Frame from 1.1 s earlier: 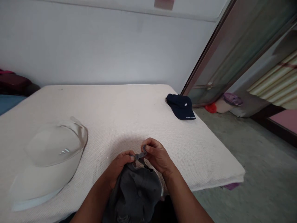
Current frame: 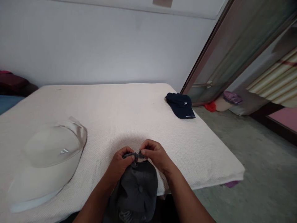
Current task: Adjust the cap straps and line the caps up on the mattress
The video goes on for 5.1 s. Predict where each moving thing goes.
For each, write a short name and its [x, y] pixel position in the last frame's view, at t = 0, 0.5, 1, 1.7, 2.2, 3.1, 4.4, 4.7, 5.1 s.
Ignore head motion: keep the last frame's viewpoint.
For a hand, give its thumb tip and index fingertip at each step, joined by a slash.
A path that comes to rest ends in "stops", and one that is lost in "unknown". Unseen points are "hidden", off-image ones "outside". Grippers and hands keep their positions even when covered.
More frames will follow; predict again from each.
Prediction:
left hand: [136, 156]/[134, 156] [138, 157]/[135, 158] [139, 158]/[136, 159] [137, 157]/[135, 155] [135, 156]/[135, 155] [134, 158]/[132, 160] stops
right hand: [141, 152]/[142, 150] [140, 156]/[140, 154] [139, 156]/[139, 155] [138, 155]/[139, 154] [138, 155]/[138, 154] [135, 156]/[134, 154] [136, 165]/[138, 158] [136, 164]/[136, 157] [136, 164]/[135, 157]

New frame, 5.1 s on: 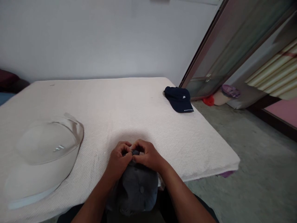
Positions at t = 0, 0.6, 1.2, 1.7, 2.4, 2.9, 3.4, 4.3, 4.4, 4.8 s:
gray denim cap: [137, 185] [136, 185] [136, 185] [138, 186] [140, 189] [116, 158] [117, 148] [157, 96] [158, 97] [159, 103]
left hand: [131, 153]/[130, 155] [132, 150]/[131, 152] [131, 154]/[128, 155] [128, 150]/[129, 154] [136, 168]/[140, 164] unknown
right hand: [134, 158]/[133, 152] [135, 156]/[135, 149] [133, 157]/[132, 152] [135, 157]/[134, 150] [144, 140]/[145, 139] [146, 139]/[141, 143] [149, 147]/[145, 144] [168, 101]/[170, 101] unknown

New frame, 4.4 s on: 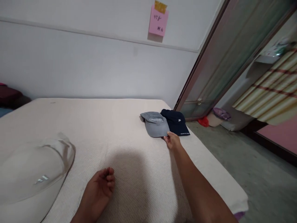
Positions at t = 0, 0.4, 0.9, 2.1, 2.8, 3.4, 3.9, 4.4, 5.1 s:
gray denim cap: [155, 120] [157, 125] [142, 133] [157, 125] stops
beige cap: [32, 180] [32, 180] [32, 180] [32, 180] [32, 180] [19, 192] [95, 204] outside outside
left hand: [109, 171]/[109, 169] [108, 172]/[107, 171] [106, 172]/[106, 170] [103, 174]/[101, 174] [74, 189]/[69, 192] [81, 190]/[76, 193] [72, 181]/[84, 179] outside/[104, 208] unknown

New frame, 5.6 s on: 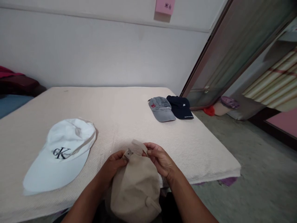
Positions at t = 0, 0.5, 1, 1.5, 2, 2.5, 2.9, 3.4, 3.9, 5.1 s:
beige cap: [135, 186] [134, 189] [132, 192] [132, 194] [132, 195] stops
left hand: [131, 161]/[134, 156] [128, 156]/[131, 156] [130, 157]/[133, 157] [131, 159]/[133, 159] [133, 160]/[134, 162] [134, 160]/[134, 163] [133, 160]/[134, 163] [132, 161]/[134, 162] [133, 161]/[133, 166] [135, 162]/[134, 167]
right hand: [147, 153]/[144, 146] [149, 147]/[146, 147] [149, 150]/[153, 154] [145, 157]/[147, 160] [143, 156]/[144, 160] [142, 158]/[146, 162] [143, 155]/[147, 159] [142, 159]/[147, 163] [142, 163]/[145, 165] [141, 156]/[145, 160]

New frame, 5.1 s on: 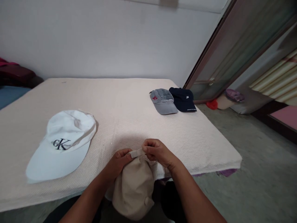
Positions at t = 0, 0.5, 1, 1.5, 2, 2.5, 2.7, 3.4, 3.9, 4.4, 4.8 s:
left hand: [136, 154]/[134, 158] [138, 156]/[135, 159] [137, 156]/[136, 161] [136, 155]/[137, 157] [137, 156]/[138, 158] [138, 158]/[139, 161] [138, 159]/[140, 160] [135, 156]/[140, 156] [139, 161]/[141, 162] [137, 160]/[139, 161] [139, 164]/[140, 164]
right hand: [142, 148]/[146, 152] [142, 156]/[144, 158] [142, 157]/[143, 159] [141, 153]/[143, 156] [141, 155]/[144, 158] [140, 154]/[142, 158] [140, 149]/[138, 152] [143, 151]/[140, 150] [141, 157]/[138, 154] [139, 153]/[145, 160] [136, 148]/[137, 152]

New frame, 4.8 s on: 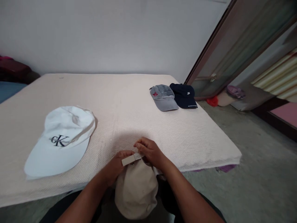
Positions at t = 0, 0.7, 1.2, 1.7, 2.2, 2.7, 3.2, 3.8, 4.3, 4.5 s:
beige cap: [136, 186] [137, 186] [137, 187] [137, 187] [136, 188] [136, 187] [136, 187] [136, 187] [137, 177] [143, 177]
left hand: [140, 160]/[140, 160] [139, 157]/[140, 159] [138, 159]/[140, 158] [139, 159]/[143, 159] [137, 168]/[143, 158] [135, 166]/[143, 160] [134, 162]/[141, 159] [138, 158]/[143, 158] [123, 142]/[131, 148] [128, 144]/[139, 148]
right hand: [136, 144]/[137, 149] [137, 147]/[135, 149] [134, 145]/[135, 148] [133, 148]/[134, 151] [131, 151]/[133, 154] [132, 151]/[133, 154] [132, 151]/[132, 154] [133, 150]/[133, 154] [142, 146]/[142, 147] [152, 134]/[151, 137]

